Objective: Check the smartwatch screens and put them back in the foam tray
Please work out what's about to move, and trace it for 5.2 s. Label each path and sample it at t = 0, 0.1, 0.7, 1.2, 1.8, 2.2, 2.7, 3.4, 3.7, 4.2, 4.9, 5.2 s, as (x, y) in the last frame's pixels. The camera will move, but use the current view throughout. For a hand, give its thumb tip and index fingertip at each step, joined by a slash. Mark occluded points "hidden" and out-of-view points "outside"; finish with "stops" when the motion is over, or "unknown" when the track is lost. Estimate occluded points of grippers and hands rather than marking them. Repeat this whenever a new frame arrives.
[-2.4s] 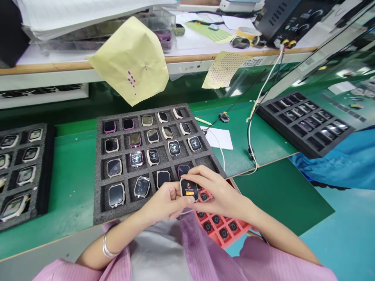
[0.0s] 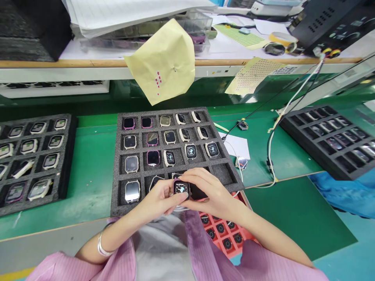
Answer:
purple smartwatch: (182, 189) (182, 189) (184, 190) (194, 175) stops
cream smartwatch: (177, 176) (177, 176) (177, 176) (177, 176) (181, 180) (158, 185) (156, 188) (158, 191) (175, 186) hidden hidden hidden
cream smartwatch: (156, 183) (156, 183) (156, 183) (156, 183) (156, 183) (156, 183) (156, 183) (156, 183) (156, 183) (151, 186) (144, 186) (140, 182)
black charging puck with white cable: hidden hidden hidden (160, 188) (158, 184) hidden hidden hidden (159, 196) (127, 199) hidden hidden
left hand: (191, 192)/(186, 195) (192, 192)/(187, 195) (194, 195)/(190, 194) (166, 193)/(171, 193) (167, 204)/(169, 185) (166, 192)/(164, 189) (164, 192)/(166, 189) (166, 194)/(167, 191) (167, 218)/(170, 201) (133, 211)/(138, 197) (146, 207)/(152, 183) (147, 191)/(149, 184)
right hand: (181, 200)/(178, 181) (181, 201)/(178, 180) (184, 199)/(180, 181) (188, 187)/(184, 178) (180, 188)/(173, 176) (160, 192)/(152, 180) (158, 198)/(152, 181) (158, 203)/(153, 182) (173, 195)/(168, 178) (150, 195)/(156, 184) (147, 193)/(136, 181) (141, 190)/(131, 178)

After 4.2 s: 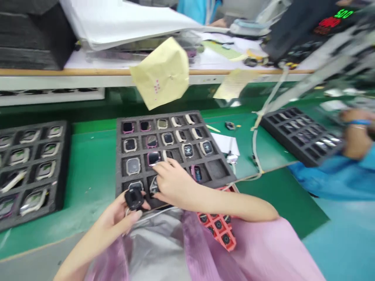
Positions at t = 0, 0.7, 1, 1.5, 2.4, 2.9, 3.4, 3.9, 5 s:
cream smartwatch: (155, 186) (149, 185) (145, 182) (145, 185) (146, 192) (148, 194) (152, 182) (152, 182) hidden
cream smartwatch: (135, 186) (135, 186) (135, 186) (135, 186) (135, 186) (135, 186) (135, 186) (135, 183) (123, 198)
black charging puck with white cable: (134, 198) hidden hidden hidden hidden hidden (123, 216) (111, 201) hidden
left hand: (142, 209)/(145, 196) (156, 202)/(157, 182) (154, 188)/(154, 183) (152, 189)/(152, 187) (155, 196)/(155, 193) (156, 202)/(157, 193) (129, 234)/(137, 211) (121, 214)/(125, 200) (132, 199)/(132, 199)
right hand: (155, 194)/(159, 183) (153, 191)/(143, 180) (147, 188)/(137, 178) (148, 192)/(140, 179) (146, 202)/(143, 185) (147, 207)/(143, 189) (147, 191)/(142, 180) (138, 188)/(134, 178) (127, 202)/(121, 192)

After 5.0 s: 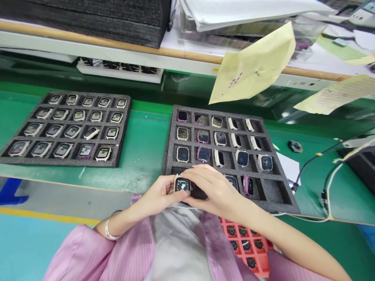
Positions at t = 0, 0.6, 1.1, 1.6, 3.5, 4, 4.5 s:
left hand: (195, 191)/(187, 190) (195, 192)/(187, 191) (192, 193)/(187, 191) (192, 199)/(190, 187) unknown

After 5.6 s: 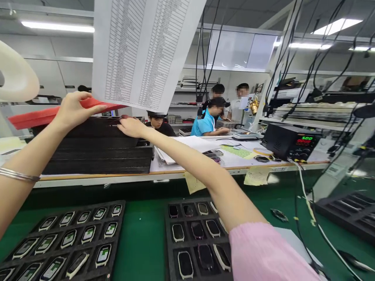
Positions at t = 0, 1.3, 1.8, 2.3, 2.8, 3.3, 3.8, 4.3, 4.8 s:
cream smartwatch: hidden outside (222, 264) (214, 263) (216, 273) (215, 279) outside outside outside
cream smartwatch: hidden outside (197, 269) outside outside outside outside outside outside
red foam tray: (67, 112) (83, 117) (83, 117) hidden hidden hidden hidden hidden hidden
left hand: (104, 107)/(97, 102) outside (217, 279)/(203, 263) outside/(200, 276) outside outside outside outside outside
right hand: (116, 127)/(118, 125) outside (226, 262)/(207, 244) (216, 266)/(204, 256) (220, 278)/(204, 261) outside/(204, 274) outside/(204, 276) outside/(204, 277) outside

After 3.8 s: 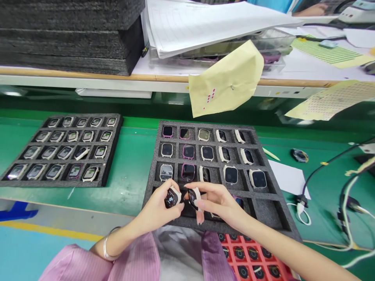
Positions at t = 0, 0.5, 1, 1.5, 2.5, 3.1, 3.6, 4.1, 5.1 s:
cream smartwatch: (216, 215) hidden hidden hidden hidden hidden hidden (215, 204) (219, 203)
cream smartwatch: (194, 197) (194, 199) (193, 201) (194, 203) (196, 197) (197, 198) (197, 201) (187, 203) (187, 203)
cream smartwatch: (172, 197) (171, 197) (172, 200) (172, 198) (172, 193) (172, 198) (170, 201) (165, 200) (180, 198)
left hand: (181, 205)/(178, 196) (180, 203)/(177, 195) (180, 205)/(178, 198) (181, 203)/(178, 197) (181, 202)/(180, 182) (173, 201)/(180, 185) (177, 201)/(181, 187) (170, 199)/(175, 189) (196, 205)/(190, 189)
right hand: (194, 201)/(185, 187) (195, 204)/(184, 188) (195, 205)/(183, 191) (195, 208)/(184, 193) (198, 201)/(187, 183) (197, 202)/(189, 179) (192, 214)/(187, 185) (206, 205)/(203, 198) (216, 203)/(207, 185)

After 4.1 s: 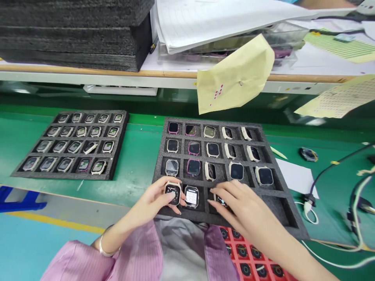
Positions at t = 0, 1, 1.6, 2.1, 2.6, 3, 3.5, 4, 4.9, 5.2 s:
cream smartwatch: (172, 194) (187, 192) (184, 196) (183, 198) (183, 196) (182, 194) (182, 196) (182, 196) (185, 196) (185, 198)
left hand: (178, 192)/(182, 183) (203, 199)/(197, 184) (197, 203)/(194, 192) (193, 207)/(193, 198) (193, 204)/(192, 192) (193, 202)/(190, 188) (191, 203)/(189, 192) (191, 202)/(189, 193) (186, 200)/(192, 179) (186, 201)/(194, 182)
right hand: (212, 200)/(210, 194) (224, 197)/(214, 180) (218, 207)/(206, 185) (216, 206)/(202, 187) (220, 207)/(207, 187) (219, 207)/(209, 186) (220, 207)/(209, 186) (220, 206)/(211, 185) (216, 201)/(207, 175) (215, 200)/(206, 179)

